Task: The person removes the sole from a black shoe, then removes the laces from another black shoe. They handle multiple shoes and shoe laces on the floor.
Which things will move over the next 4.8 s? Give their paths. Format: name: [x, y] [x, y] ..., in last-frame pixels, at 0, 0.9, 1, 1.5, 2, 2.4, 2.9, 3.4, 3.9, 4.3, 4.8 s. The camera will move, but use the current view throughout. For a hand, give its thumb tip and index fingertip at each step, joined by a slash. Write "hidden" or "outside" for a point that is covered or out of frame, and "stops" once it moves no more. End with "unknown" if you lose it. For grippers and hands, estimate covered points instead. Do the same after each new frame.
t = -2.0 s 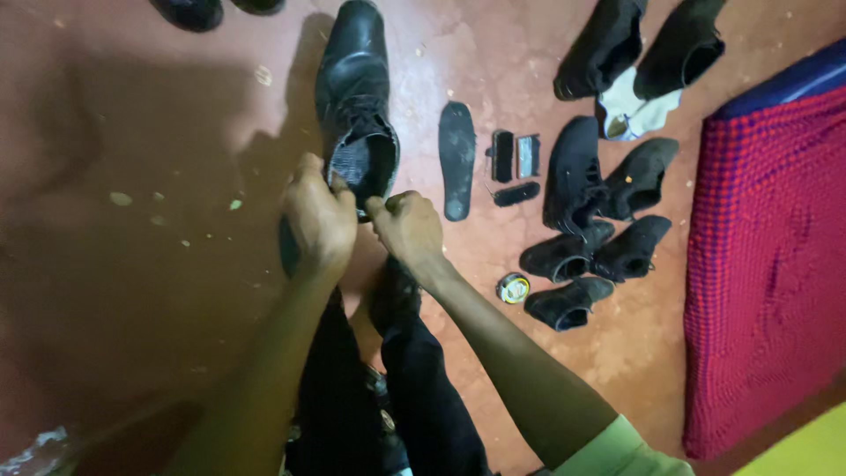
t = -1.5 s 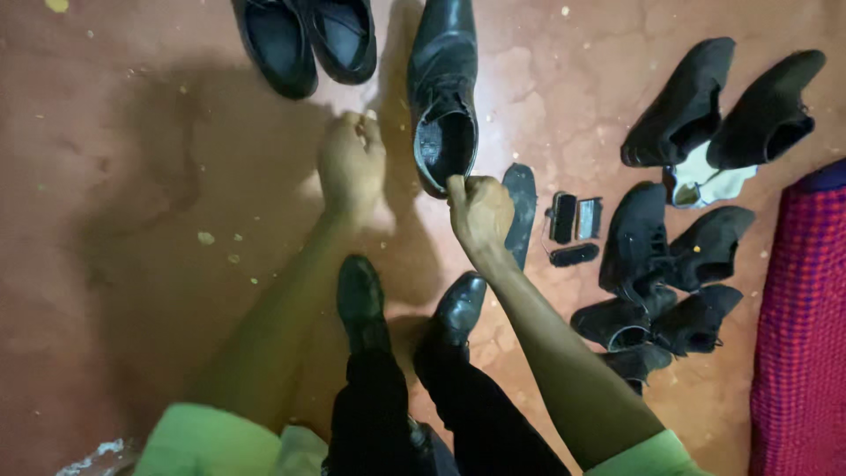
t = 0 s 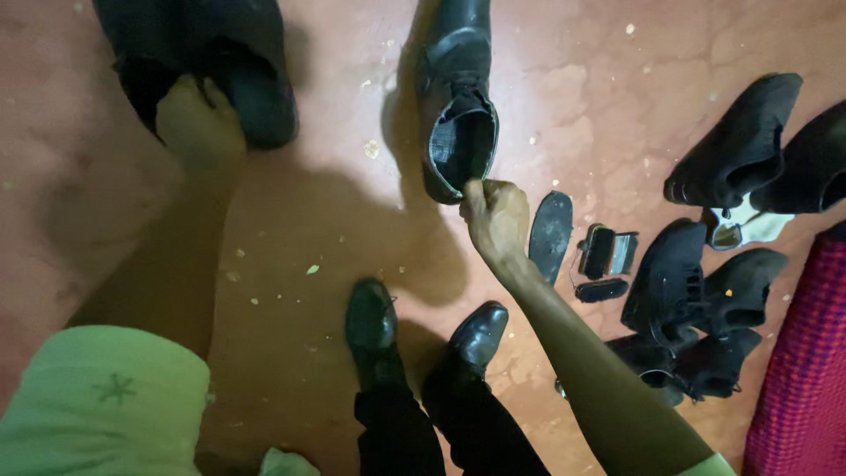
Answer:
black leather lace-up shoe: [457, 93] [403, 71] [408, 65] [387, 243] stops
pair of black shoes: [198, 56] outside stops
black leather lace-up shoe: [661, 387] [661, 387] [661, 387] [661, 387] [661, 387] [661, 387] [661, 387] [661, 387] [661, 387] outside outside
left hand: [206, 81]/[206, 100] [425, 238]/[390, 200] [430, 247]/[402, 206] [435, 255]/[416, 221] [562, 365]/[544, 307] [624, 472]/[616, 414] outside outside outside outside outside
right hand: [474, 182]/[467, 213] [431, 127]/[432, 157] [430, 121]/[433, 150] [466, 150]/[440, 181] [591, 331]/[544, 294] [643, 443]/[592, 416] outside outside outside outside outside

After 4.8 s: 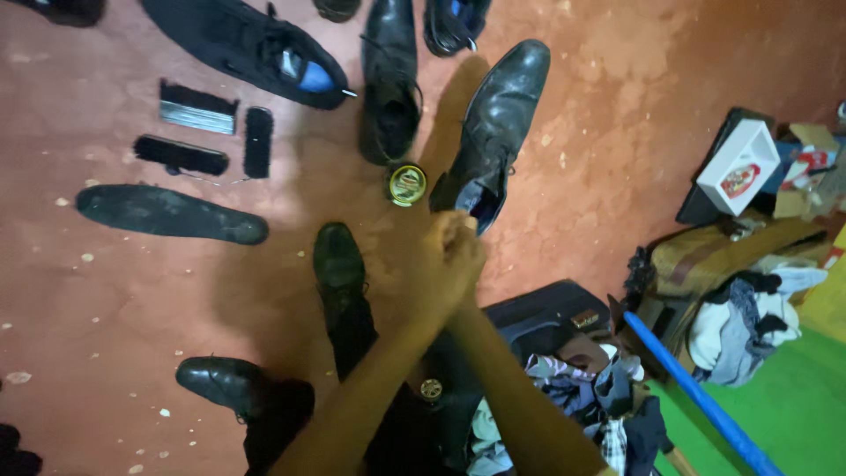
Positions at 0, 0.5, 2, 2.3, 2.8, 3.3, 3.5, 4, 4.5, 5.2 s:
black leather lace-up shoe: [492, 135] [173, 147] outside outside outside outside outside outside outside outside
left hand: [473, 220]/[466, 210] [157, 204]/[215, 176] outside outside outside outside outside outside outside outside
right hand: [451, 238]/[429, 245] [275, 297]/[246, 313] outside outside outside outside outside outside [25, 456]/outside [51, 413]/[79, 381]

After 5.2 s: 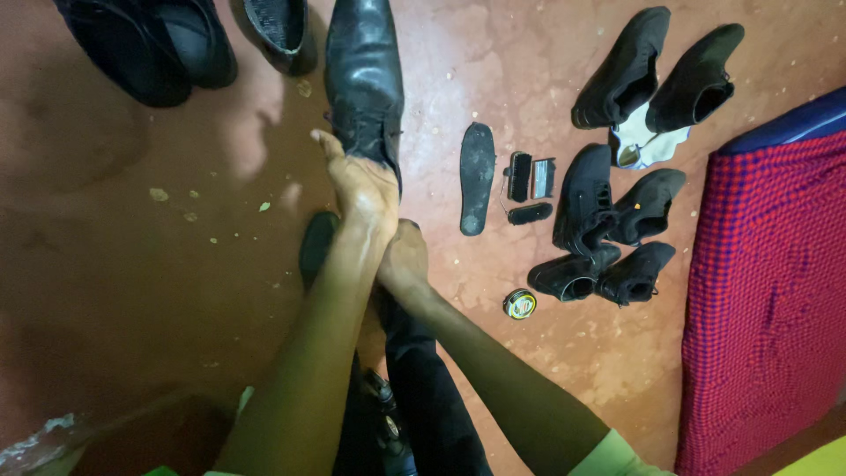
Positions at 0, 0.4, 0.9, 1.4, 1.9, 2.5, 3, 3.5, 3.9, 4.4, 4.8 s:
black leather lace-up shoe: [365, 99] [408, 69] [399, 51] [400, 39] [406, 22] [377, 18] [346, 39] stops
left hand: [308, 146]/[341, 130] [358, 119]/[398, 121] [380, 114]/[382, 119] [360, 117]/[367, 111] [342, 103]/[362, 111] [337, 93]/[358, 104] [337, 105]/[336, 100] [417, 168]/[367, 127] [487, 237]/[447, 189] [554, 288]/[542, 262] [590, 321]/[590, 308]
right hand: [367, 233]/[381, 236] [417, 155]/[412, 182] [422, 122]/[415, 157] [420, 96]/[417, 132] [417, 46]/[418, 70] [393, 49]/[395, 82] [405, 119]/[408, 129] [456, 189]/[411, 177] [507, 251]/[481, 241] [561, 301]/[549, 284] [606, 333]/[595, 315]

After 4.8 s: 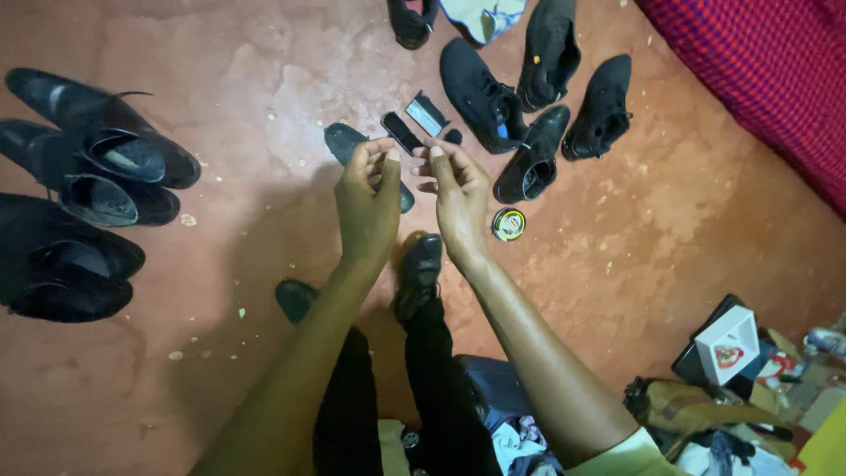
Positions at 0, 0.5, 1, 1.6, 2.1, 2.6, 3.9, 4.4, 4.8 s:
black leather lace-up shoe: [531, 156] [531, 156] [531, 156] [531, 156] [531, 156] [531, 156] [551, 190] [517, 157] [444, 151]
left hand: [393, 157]/[392, 144] [440, 161]/[442, 158] [448, 157]/[449, 162] [554, 186]/[551, 184] [563, 203]/[558, 203] [561, 196]/[551, 185] [540, 217]/[535, 211] [532, 257]/[518, 214] [468, 231]/[468, 223]
right hand: [437, 149]/[424, 141] [483, 159]/[459, 161] [486, 152]/[457, 156] [565, 204]/[548, 189] [580, 213]/[569, 207] [574, 208]/[566, 200] [539, 244]/[527, 251] [489, 273]/[477, 279] [447, 253]/[437, 261]

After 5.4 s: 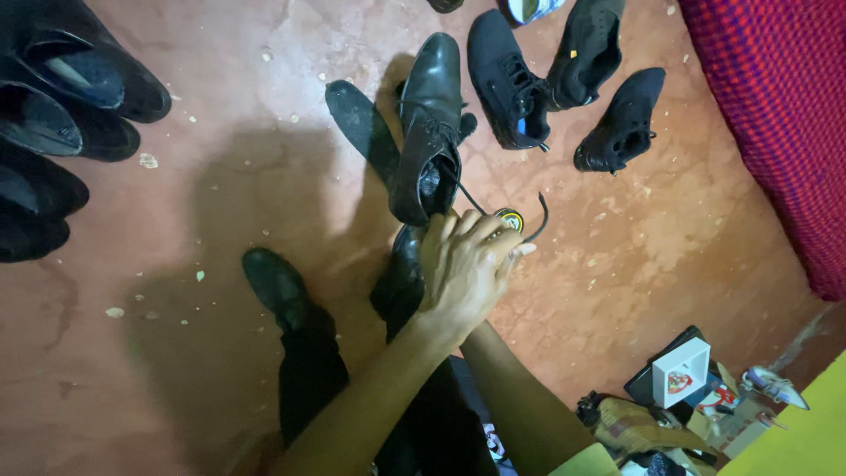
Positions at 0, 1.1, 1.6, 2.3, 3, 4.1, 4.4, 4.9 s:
black leather lace-up shoe: [428, 130] [419, 130] [386, 140] [397, 141] [408, 139] [375, 131] [359, 139] [349, 132]
left hand: [520, 253]/[515, 243] [439, 218]/[438, 206] [408, 218]/[401, 214] [436, 243]/[429, 234] [423, 231]/[427, 217] [439, 199]/[423, 211] [442, 193]/[403, 196] [440, 181]/[394, 176]
right hand: [422, 256]/[414, 264] [406, 229]/[400, 234] [393, 242]/[390, 246] [403, 237]/[403, 239] [423, 219]/[420, 222] [415, 224]/[406, 223] [408, 237]/[395, 236] [393, 235]/[383, 235]

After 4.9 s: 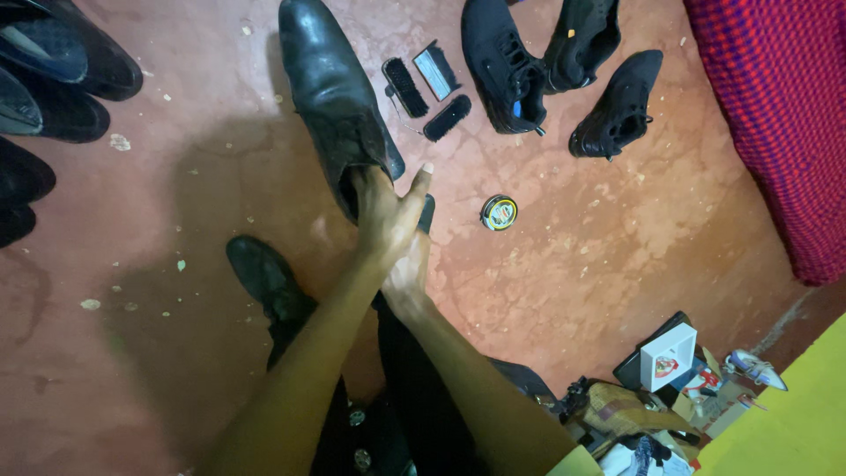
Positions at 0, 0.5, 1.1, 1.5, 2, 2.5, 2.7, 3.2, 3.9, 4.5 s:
black leather lace-up shoe: [334, 112] [331, 117] [355, 127] [323, 125] [335, 130] [335, 144] [320, 156] [331, 166] [333, 182] [325, 168]
left hand: [430, 169]/[381, 162] [406, 152]/[385, 189] [362, 172]/[307, 151] [324, 192]/[313, 179] [325, 194]/[311, 172] [328, 208]/[319, 192] [317, 201]/[304, 185] [329, 216]/[317, 205] [329, 233]/[321, 218] [316, 208]/[303, 188]
right hand: [379, 224]/[369, 223] [374, 227]/[366, 222] [395, 213]/[386, 199] [384, 203]/[389, 184] [362, 219]/[334, 203] [353, 208]/[335, 189] [377, 220]/[356, 189] [335, 219]/[343, 205] [326, 224]/[333, 215] [439, 181]/[412, 179]

